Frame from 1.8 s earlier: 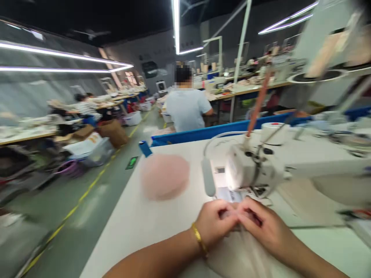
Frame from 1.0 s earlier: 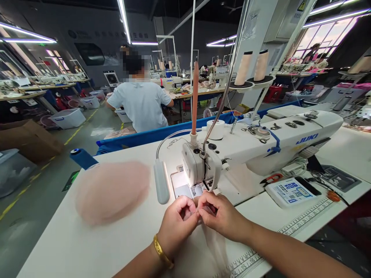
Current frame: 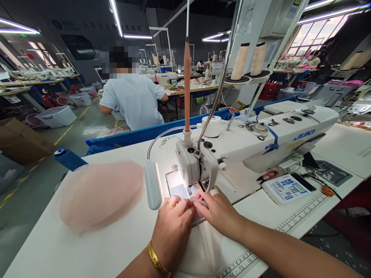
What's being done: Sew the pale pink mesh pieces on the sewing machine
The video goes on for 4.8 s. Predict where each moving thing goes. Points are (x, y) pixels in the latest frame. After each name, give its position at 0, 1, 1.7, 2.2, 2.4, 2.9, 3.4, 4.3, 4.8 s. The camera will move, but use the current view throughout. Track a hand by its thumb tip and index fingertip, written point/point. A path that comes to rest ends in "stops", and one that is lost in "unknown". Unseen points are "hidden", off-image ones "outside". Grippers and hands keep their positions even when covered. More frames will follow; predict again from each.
sheer pale pink mesh piece: (200, 232) (199, 223) (205, 224) (198, 207) (194, 200) stops
left hand: (190, 208)/(194, 217) (188, 205)/(193, 201) (195, 237)/(188, 228) (185, 221)/(188, 214) (187, 214)/(189, 211) (187, 203)/(189, 207) (190, 205)/(190, 209) (186, 203)/(191, 207) (188, 207)/(188, 213)
right hand: (199, 200)/(198, 202) (203, 196)/(193, 196) (213, 231)/(195, 220) (203, 204)/(196, 203) (202, 195)/(198, 198) (203, 194)/(199, 201) (204, 194)/(200, 200) (201, 196)/(197, 203) (200, 193)/(197, 202)

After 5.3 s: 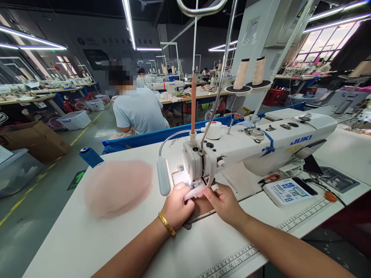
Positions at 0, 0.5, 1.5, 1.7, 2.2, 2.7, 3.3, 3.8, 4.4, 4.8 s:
sheer pale pink mesh piece: (197, 192) (198, 196) (201, 205) (200, 204) (196, 196) (200, 210) (197, 202) (197, 203) (195, 199) (195, 195)
left hand: (190, 201)/(195, 201) (196, 203)/(191, 212) (195, 210)/(199, 222) (194, 206)/(199, 215) (192, 196)/(195, 203) (193, 210)/(199, 217) (188, 201)/(194, 210) (185, 211)/(192, 220) (187, 198)/(193, 206) (188, 197)/(192, 196)
right hand: (203, 188)/(200, 197) (205, 190)/(204, 198) (209, 210)/(209, 212) (208, 206)/(208, 208) (204, 191)/(202, 199) (206, 211)/(208, 216) (205, 204)/(208, 210) (206, 203)/(207, 210) (206, 197)/(204, 203) (207, 192)/(199, 190)

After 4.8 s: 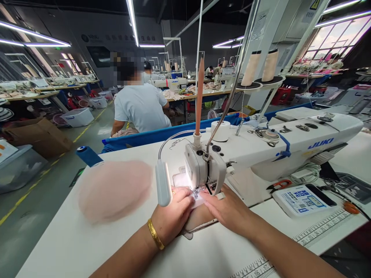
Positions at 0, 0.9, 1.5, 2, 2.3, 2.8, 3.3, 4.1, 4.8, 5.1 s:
sheer pale pink mesh piece: (197, 201) (198, 213) (202, 214) (201, 208) (201, 210) (202, 212) (200, 207) (197, 198) (187, 209) (178, 225)
left hand: (190, 203)/(194, 201) (190, 213)/(193, 223) (194, 215)/(200, 220) (191, 208)/(196, 213) (191, 215)/(197, 219) (195, 217)/(201, 222) (192, 216)/(201, 224) (190, 202)/(195, 205) (185, 233)/(182, 217) (180, 263)/(181, 242)
right hand: (211, 198)/(201, 195) (212, 213)/(208, 220) (214, 211)/(209, 219) unknown

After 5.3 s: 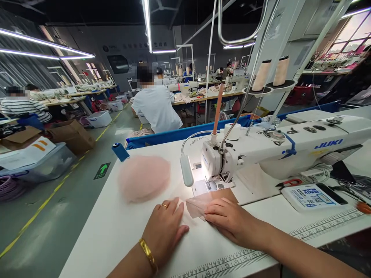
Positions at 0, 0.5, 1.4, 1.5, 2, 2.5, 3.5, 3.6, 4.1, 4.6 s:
sheer pale pink mesh piece: (194, 211) (198, 226) (208, 232) (212, 232) (214, 226) (213, 229) (217, 232) (217, 232) stops
left hand: (184, 225)/(185, 210) (183, 218)/(187, 220) (196, 211)/(193, 207) (198, 209)/(195, 209) (203, 207)/(200, 207) (220, 205)/(210, 210) (223, 203)/(214, 211) (224, 203)/(217, 211) (224, 202)/(213, 211) (224, 201)/(213, 210)
right hand: (214, 221)/(203, 220) (221, 230)/(207, 227) (239, 230)/(231, 239) (241, 228)/(234, 236) (231, 208)/(225, 200) (220, 203)/(219, 199) (225, 205)/(226, 207) (224, 205)/(226, 206) (228, 199)/(230, 201) (224, 204)/(228, 206)

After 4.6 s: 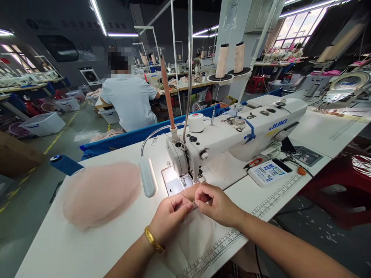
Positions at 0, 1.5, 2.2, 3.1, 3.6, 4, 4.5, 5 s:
sheer pale pink mesh piece: (192, 236) (190, 237) (188, 245) (183, 264) (186, 246) (183, 236) (180, 238) (183, 232)
left hand: (196, 202)/(188, 214) (193, 200)/(189, 212) (194, 210)/(190, 218) (203, 222)/(194, 231) (197, 212)/(190, 218) (186, 200)/(181, 209) (180, 199)/(173, 207) (179, 194)/(173, 208)
right hand: (198, 204)/(202, 205) (200, 210)/(201, 213) (192, 211)/(193, 218) (203, 229)/(205, 239) (208, 219)/(206, 205) (193, 239)/(201, 231) (191, 256)/(195, 247) (191, 232)/(194, 225)

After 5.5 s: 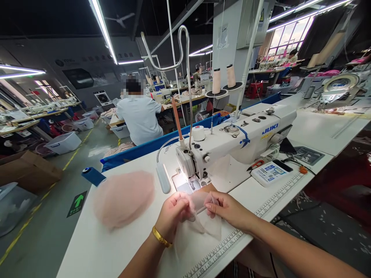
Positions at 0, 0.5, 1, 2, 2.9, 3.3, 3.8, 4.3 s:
left hand: (193, 198)/(190, 206) (194, 195)/(188, 202) (189, 191)/(187, 200) (194, 206)/(189, 209) (197, 214)/(198, 221) (197, 212)/(197, 218) (194, 215)/(201, 215) (203, 217)/(211, 220)
right hand: (204, 204)/(208, 208) (206, 200)/(207, 205) (200, 218)/(199, 202) (212, 235)/(208, 231) (205, 207)/(202, 209) (204, 204)/(208, 207) (213, 203)/(215, 212) (217, 188)/(221, 197)

